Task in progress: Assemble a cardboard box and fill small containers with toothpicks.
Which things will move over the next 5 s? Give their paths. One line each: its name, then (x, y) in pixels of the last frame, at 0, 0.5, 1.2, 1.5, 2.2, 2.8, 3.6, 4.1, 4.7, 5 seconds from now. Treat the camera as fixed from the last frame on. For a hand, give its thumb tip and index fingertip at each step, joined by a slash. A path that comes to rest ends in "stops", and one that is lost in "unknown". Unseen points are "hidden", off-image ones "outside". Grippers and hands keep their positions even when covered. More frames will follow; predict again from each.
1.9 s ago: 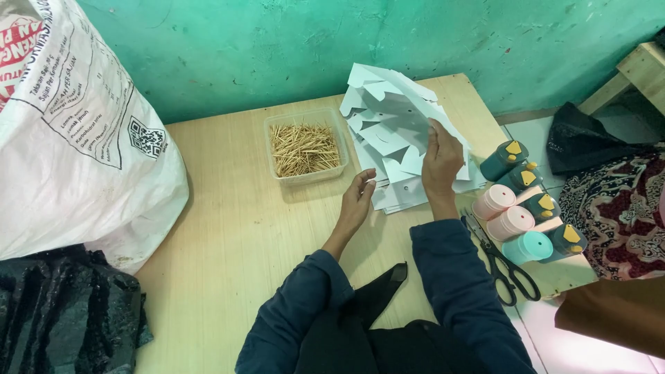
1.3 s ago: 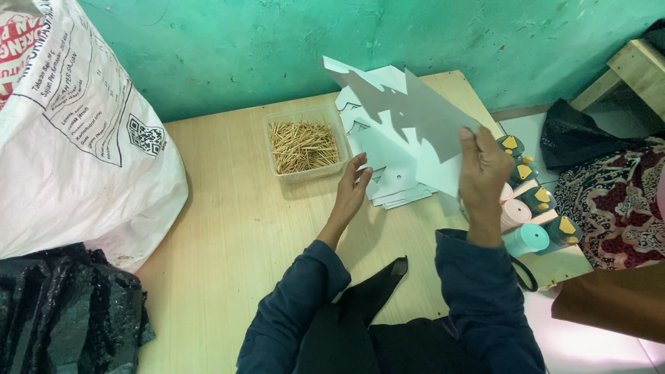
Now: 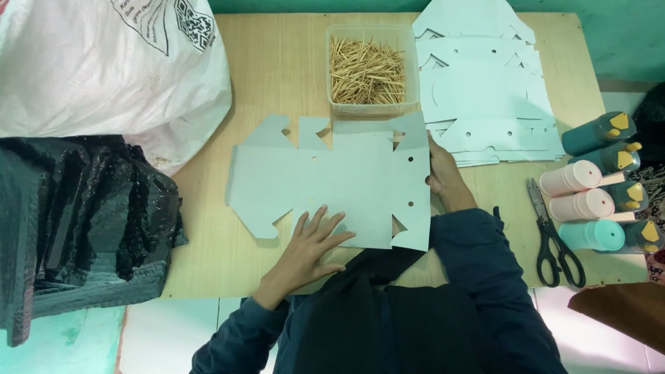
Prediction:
white folding cardboard box: (332, 184) (332, 180) (329, 197) (329, 200) (321, 200) (316, 201) (318, 202) (317, 200) (318, 192) (319, 187)
left hand: (343, 268)/(354, 234) (352, 246)/(354, 228) (359, 231)/(359, 223) (355, 221)/(353, 226) (354, 224)/(350, 232) (360, 227)/(361, 220) (358, 237)/(367, 229) (320, 276)/(328, 227) (301, 249)/(303, 244) (329, 240)/(332, 237)
right hand: (431, 140)/(415, 141) (423, 213)/(419, 200) (401, 229)/(398, 222) (429, 225)/(426, 211) (388, 220)/(383, 219) (360, 235)/(358, 207) (386, 232)/(384, 225) (380, 231)/(389, 231) (378, 232)/(383, 232) (375, 234)/(381, 236)

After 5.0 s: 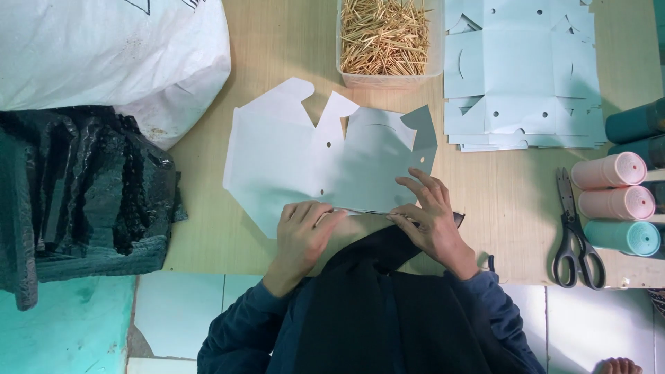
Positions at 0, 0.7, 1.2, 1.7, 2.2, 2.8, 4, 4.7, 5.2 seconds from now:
white folding cardboard box: (330, 161) (338, 154) (350, 143) (367, 138) (376, 135) (384, 146) (382, 127) (378, 125) (385, 127)
left hand: (338, 218)/(342, 215) (348, 205)/(353, 206) (355, 193)/(361, 199) (357, 199)/(378, 191) (351, 204)/(379, 184) (300, 172)/(319, 164) (345, 242)/(353, 243) (283, 317)/(280, 319) (356, 225)/(370, 208)
right hand: (388, 215)/(393, 217) (385, 217)/(392, 218) (386, 214)/(393, 213) (386, 207)/(394, 208) (383, 207)/(389, 206) (448, 199)/(441, 191) (396, 238)/(384, 232) (425, 194)/(407, 191) (423, 181)/(414, 178)

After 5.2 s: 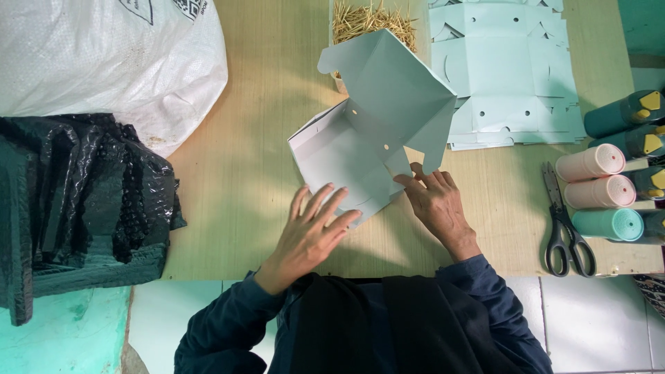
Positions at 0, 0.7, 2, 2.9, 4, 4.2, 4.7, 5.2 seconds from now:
white folding cardboard box: (371, 133) (383, 155) (373, 167) (372, 169) (372, 162) stops
left hand: (346, 227)/(358, 210) (344, 230)/(348, 221) (354, 219)/(334, 231) (304, 255)/(308, 251) (336, 217)/(341, 201) (342, 216)/(341, 203) (339, 212)/(334, 210) (342, 213)/(336, 216)
right hand: (409, 183)/(400, 181) (410, 218)/(402, 215) (378, 214)/(363, 198) (372, 207)/(367, 200) (358, 211)/(351, 194) (361, 212)/(353, 190) (363, 213)/(356, 203) (366, 215)/(352, 210)

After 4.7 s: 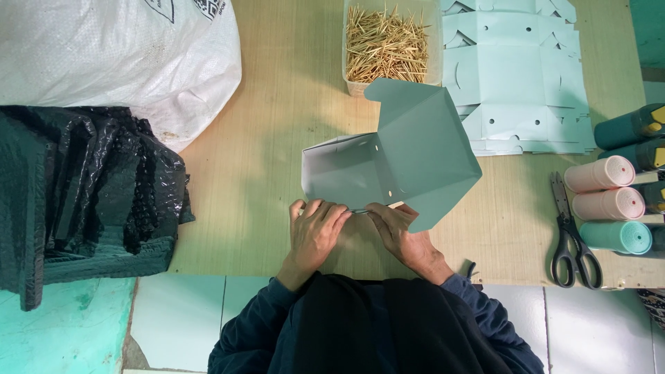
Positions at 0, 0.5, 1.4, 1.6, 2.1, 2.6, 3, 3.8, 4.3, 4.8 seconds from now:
white folding cardboard box: (386, 162) (382, 164) (379, 171) (376, 174) (378, 173) stops
left hand: (349, 213)/(343, 211) (352, 215)/(345, 217) (336, 186)/(321, 166) (335, 190)/(333, 183) (343, 199)/(330, 169) (337, 198)/(332, 178) (344, 179)/(334, 169) (379, 242)/(377, 234) (373, 249)/(374, 222) (352, 204)/(333, 171)
right hand: (372, 215)/(366, 205) (375, 218)/(362, 211) (386, 226)/(379, 222) (385, 219)/(380, 211) (397, 207)/(407, 179) (410, 203)/(406, 170) (411, 199)/(415, 171) (377, 243)/(378, 226) (380, 245)/(385, 217) (402, 200)/(415, 169)

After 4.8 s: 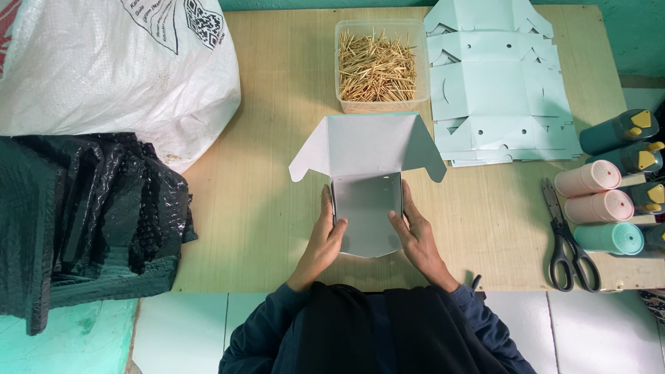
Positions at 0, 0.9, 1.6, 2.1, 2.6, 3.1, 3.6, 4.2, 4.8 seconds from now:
white folding cardboard box: (367, 181) (362, 178) (318, 152) (275, 127) (271, 125) (287, 123) stops
teal toothpick container: (601, 237) (601, 237) (601, 237) (601, 237) (601, 237) (601, 237) (601, 237) (488, 145) (494, 158)
teal container lid: (627, 238) (627, 238) (627, 238) (627, 238) (627, 238) (627, 238) (627, 238) (496, 140) (512, 154)
left hand: (343, 217)/(323, 185) (336, 216)/(323, 185) (292, 192)/(283, 156) (254, 166)/(244, 136) (249, 156)/(230, 132) (369, 167)/(370, 134) (441, 180)/(453, 159) (455, 169)/(462, 149) (462, 188)/(457, 144)
right hand: (390, 211)/(402, 181) (398, 203)/(399, 180) (343, 172)/(355, 155) (308, 148)/(320, 136) (305, 146)/(317, 133) (395, 156)/(415, 129) (466, 183)/(487, 158) (464, 159)/(491, 142) (471, 174)/(503, 142)

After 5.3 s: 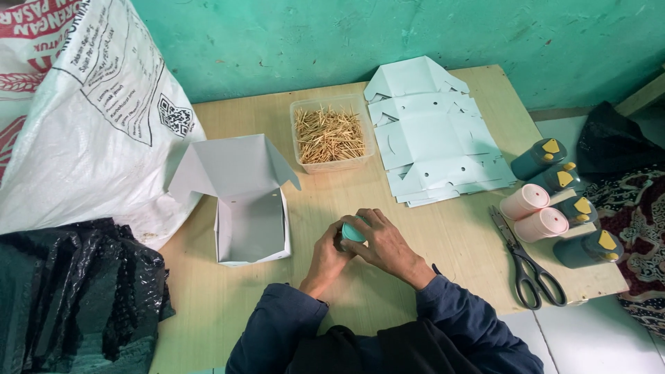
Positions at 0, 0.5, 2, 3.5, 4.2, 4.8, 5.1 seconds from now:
clear plastic tub of toothpicks: (331, 134) (331, 134) (337, 153) (347, 187) stops
teal container lid: (354, 231) (348, 238) (377, 237) stops
small bunch of toothpicks: hidden hidden hidden hidden (366, 190) (346, 207) (339, 208)
left hand: (362, 245)/(347, 224) (364, 248)/(348, 227) (361, 250)/(345, 222) (331, 230)/(332, 218) (351, 205)/(357, 197) (349, 211)/(351, 208) (343, 210)/(345, 213)
right hand: (342, 241)/(343, 219) (343, 249)/(338, 227) (363, 185)/(359, 181) (351, 186)/(354, 184) (372, 196)/(373, 197) (361, 208)/(357, 208) (365, 202)/(367, 199)

